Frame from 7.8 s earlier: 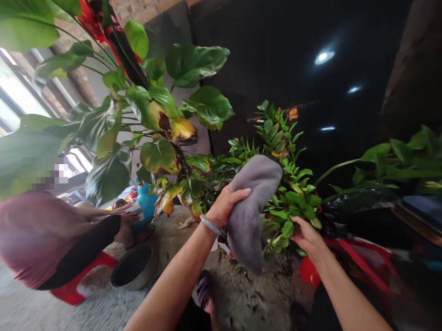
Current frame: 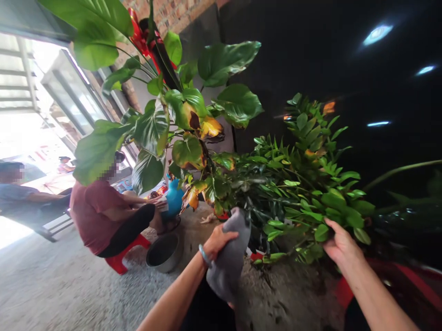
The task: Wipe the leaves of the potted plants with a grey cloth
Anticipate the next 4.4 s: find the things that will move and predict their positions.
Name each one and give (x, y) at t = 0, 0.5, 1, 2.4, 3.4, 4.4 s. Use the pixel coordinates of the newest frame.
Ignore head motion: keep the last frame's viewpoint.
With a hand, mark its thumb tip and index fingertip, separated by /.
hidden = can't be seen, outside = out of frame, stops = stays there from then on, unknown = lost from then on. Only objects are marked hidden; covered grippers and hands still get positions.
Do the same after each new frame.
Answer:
grey cloth: (231, 255) (236, 252) (240, 250) (255, 216) (245, 281) (265, 249)
left hand: (240, 232)/(237, 228) (245, 229)/(241, 224) (252, 233)/(248, 225) (258, 209)/(255, 200) (240, 261)/(239, 249) (242, 245)/(250, 250)
right hand: (320, 220)/(324, 216) (320, 220)/(324, 215) (320, 221)/(326, 218) (342, 218)/(332, 213) (247, 289)/(247, 273) (258, 241)/(264, 242)

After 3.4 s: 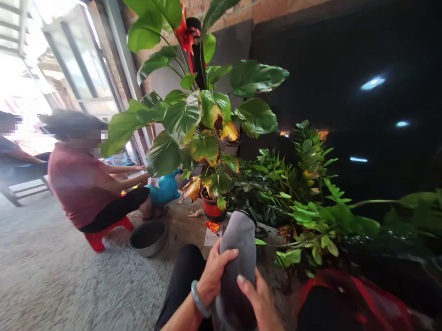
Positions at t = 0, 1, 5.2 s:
grey cloth: (238, 267) (258, 243) (231, 211)
left hand: (238, 250)/(234, 241) (241, 237)/(244, 243) unknown
right hand: (241, 273)/(238, 262) (255, 236)/(257, 239) (227, 203)/(229, 204)

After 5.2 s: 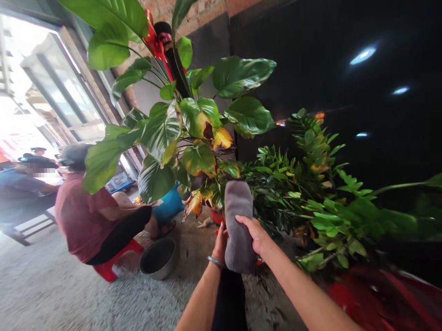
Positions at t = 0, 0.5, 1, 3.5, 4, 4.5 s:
grey cloth: (239, 226) (244, 237) (264, 223) (254, 257) (257, 258) (246, 227)
right hand: (233, 217)/(235, 218) (238, 226)/(239, 229) (262, 216)/(261, 220) (249, 234)/(247, 237) (254, 239)/(254, 239) (242, 215)/(241, 213)

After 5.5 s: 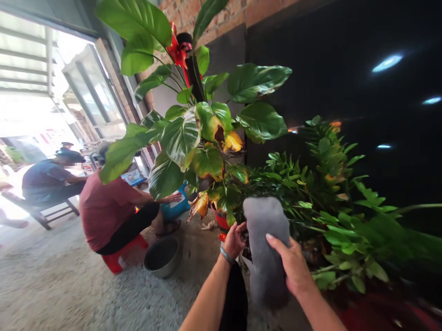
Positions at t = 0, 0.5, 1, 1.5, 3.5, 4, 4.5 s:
grey cloth: (267, 250) (286, 240) (287, 236) (292, 235) (270, 290) (255, 265) (252, 266)
left hand: (239, 220)/(247, 224) (247, 225)/(251, 230) (253, 237)/(249, 233) (252, 238)/(247, 234) (232, 220)/(231, 222) (236, 219)/(241, 222) (237, 220)/(242, 222)
right hand: (265, 236)/(265, 233) (286, 231)/(288, 231) (285, 229)/(288, 230) (284, 235)/(287, 236) (270, 275)/(273, 280) (252, 247)/(255, 250) (246, 242)/(249, 247)

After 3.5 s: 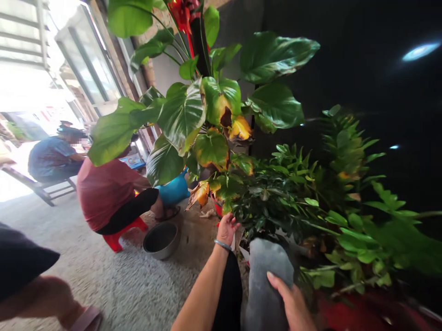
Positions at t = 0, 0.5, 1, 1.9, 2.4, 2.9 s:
grey cloth: (268, 285) (254, 260) (251, 261) (251, 246) (264, 249) (272, 249)
left hand: (232, 212)/(230, 214) (236, 211)/(241, 214) (237, 211)/(242, 214) unknown
right hand: (269, 272)/(271, 275) (253, 242)/(255, 245) (247, 237)/(249, 241) (248, 233)/(249, 236) (262, 239)/(260, 241) (271, 239)/(269, 240)

